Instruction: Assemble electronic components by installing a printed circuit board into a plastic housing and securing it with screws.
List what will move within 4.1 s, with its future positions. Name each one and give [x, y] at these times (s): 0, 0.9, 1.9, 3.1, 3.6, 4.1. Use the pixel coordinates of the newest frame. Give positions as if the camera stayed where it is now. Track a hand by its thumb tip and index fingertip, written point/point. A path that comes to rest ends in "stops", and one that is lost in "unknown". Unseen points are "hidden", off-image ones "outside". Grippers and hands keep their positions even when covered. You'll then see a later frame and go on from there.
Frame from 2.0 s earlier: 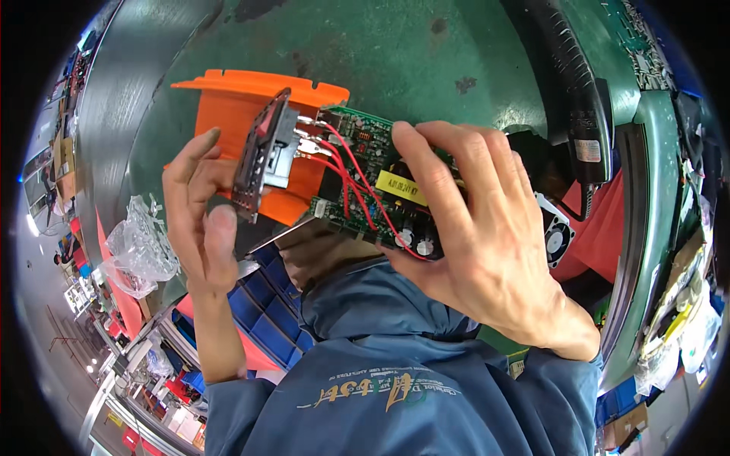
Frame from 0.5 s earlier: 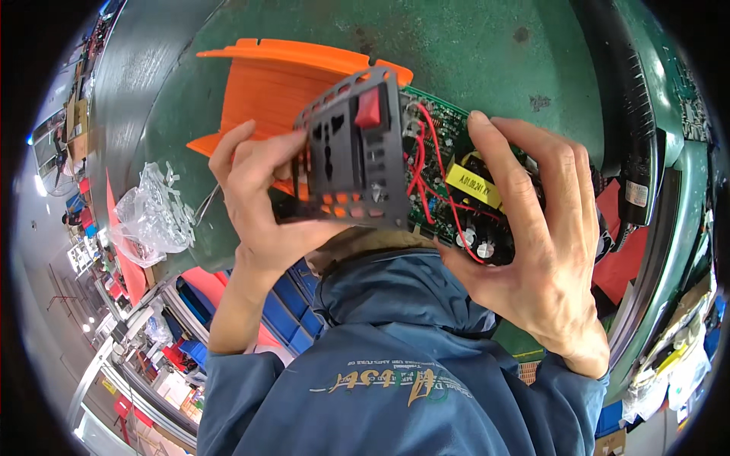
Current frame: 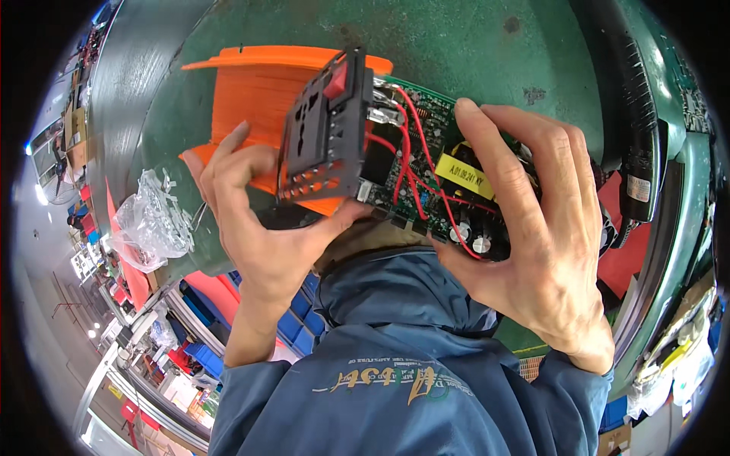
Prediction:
green circuit board with wired black end panels: [451, 173] [452, 172] [435, 188] [458, 175] [460, 180] [458, 182]
left hand: [348, 201]/[276, 166] [360, 206]/[279, 178] [338, 221]/[275, 170] [360, 206]/[288, 197] [358, 205]/[287, 195] [350, 208]/[284, 197]
right hand: [479, 229]/[459, 107] [471, 234]/[466, 108] [454, 252]/[448, 129] [470, 232]/[462, 117] stops

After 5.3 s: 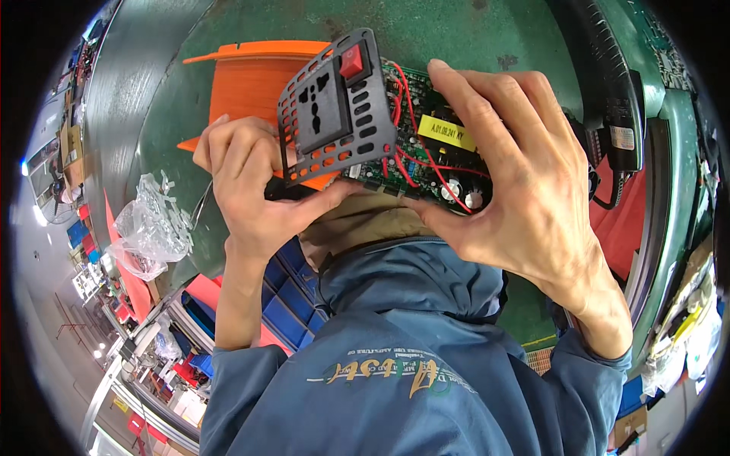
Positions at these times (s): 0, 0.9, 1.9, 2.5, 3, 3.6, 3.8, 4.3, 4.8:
orange U-shaped housing: [260, 97] [254, 102] [204, 100] [243, 107] [174, 69] [195, 190] [226, 150] [205, 168] [330, 448]
green circuit board with wired black end panels: [439, 139] [440, 140] outside outside stops
left hand: [346, 180]/[280, 167] [356, 182]/[286, 172] [278, 182]/[214, 171] [334, 175]/[282, 157] [117, 94]/[138, 101] unknown

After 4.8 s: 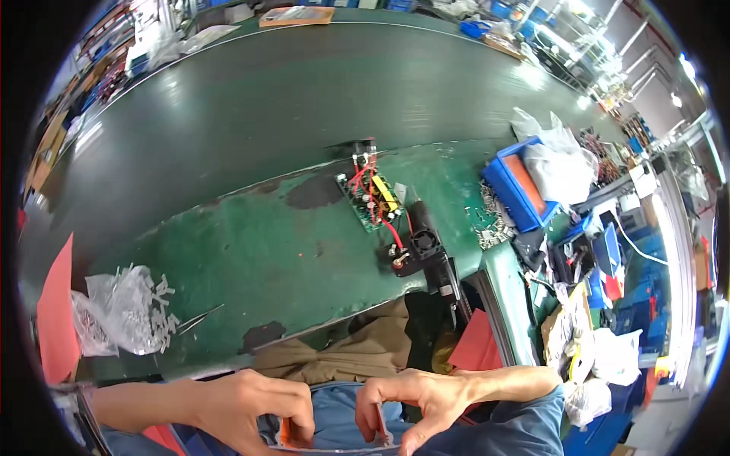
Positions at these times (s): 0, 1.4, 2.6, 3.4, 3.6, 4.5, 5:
orange U-shaped housing: [333, 442] [296, 243] [294, 233] [299, 236] [288, 234] [282, 240] [302, 247]
left hand: outside/[308, 439] [298, 211]/[285, 204] [272, 179]/[256, 197] [276, 185]/[261, 207] [269, 184]/[252, 211] [254, 187]/[236, 207] [276, 200]/[256, 224]
right hand: outside/[370, 429] [96, 217]/[263, 64] [237, 268]/[249, 272] [244, 274]/[256, 275] [232, 278]/[245, 281] [229, 291]/[233, 293] [268, 289]/[283, 284]

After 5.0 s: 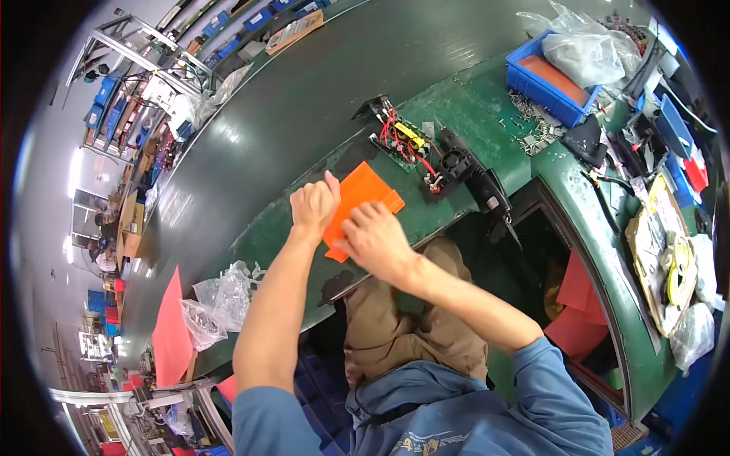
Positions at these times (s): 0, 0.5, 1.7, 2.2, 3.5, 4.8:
orange U-shaped housing: [359, 203] [374, 199] [370, 209] [367, 204] [377, 204] [362, 202]
left hand: [327, 173]/[321, 198] [385, 137]/[368, 163] [378, 143]/[365, 166] [373, 141]/[359, 162] [345, 159]/[335, 185] [345, 181]/[332, 179]
right hand: [333, 242]/[346, 236] [356, 220]/[367, 219] [378, 208]/[391, 215] [367, 215]/[372, 218] [344, 243]/[351, 245] [392, 157]/[412, 132]

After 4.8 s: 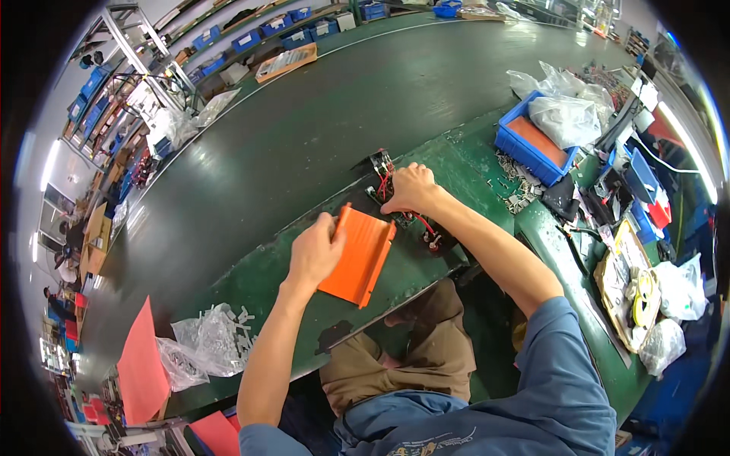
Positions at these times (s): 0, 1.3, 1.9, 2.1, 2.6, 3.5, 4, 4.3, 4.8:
orange U-shaped housing: [357, 256] [345, 293] [355, 301] [359, 300] [360, 300] [353, 294] [348, 300] stops
green circuit board with wired black end panels: [401, 199] [370, 280] [381, 288] [385, 288] [388, 283] [372, 281] [375, 309] [378, 312] [380, 306]
left hand: [342, 236]/[329, 232] [379, 348]/[339, 248] [393, 340]/[342, 251] [392, 340]/[346, 250] [392, 340]/[350, 247] [387, 340]/[353, 250] [388, 334]/[352, 288] [389, 334]/[356, 287] [393, 341]/[353, 283]
right hand: [383, 212]/[402, 188] [387, 352]/[364, 214] [384, 358]/[377, 224] [385, 347]/[374, 234] [383, 338]/[379, 238] [369, 334]/[385, 208] [372, 353]/[411, 212] [371, 364]/[403, 225] [374, 371]/[391, 233]

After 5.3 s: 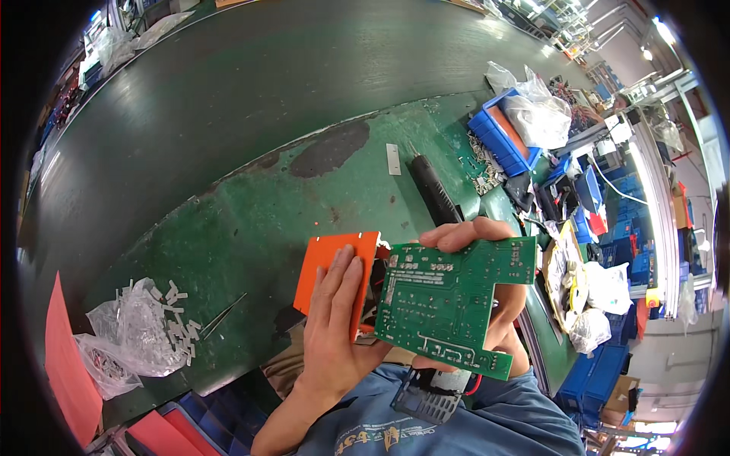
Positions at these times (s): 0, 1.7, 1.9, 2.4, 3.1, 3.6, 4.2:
orange U-shaped housing: [338, 277] [339, 280] [339, 280] [339, 282] [339, 281] [337, 278] [267, 329]
green circuit board with wired black end panels: [447, 302] [424, 316] [420, 315] [411, 311] [423, 311] [438, 322] [418, 185]
left hand: [391, 326]/[354, 259] [384, 324]/[345, 263] [382, 323]/[343, 260] [384, 329]/[348, 262] [407, 350]/[347, 270] [383, 330]/[343, 265] [176, 309]/[208, 278]
right hand: [413, 368]/[472, 218] [392, 374]/[489, 214] [384, 370]/[495, 200] [375, 369]/[494, 206] [369, 359]/[494, 219] [382, 374]/[499, 226] [387, 180]/[407, 150]

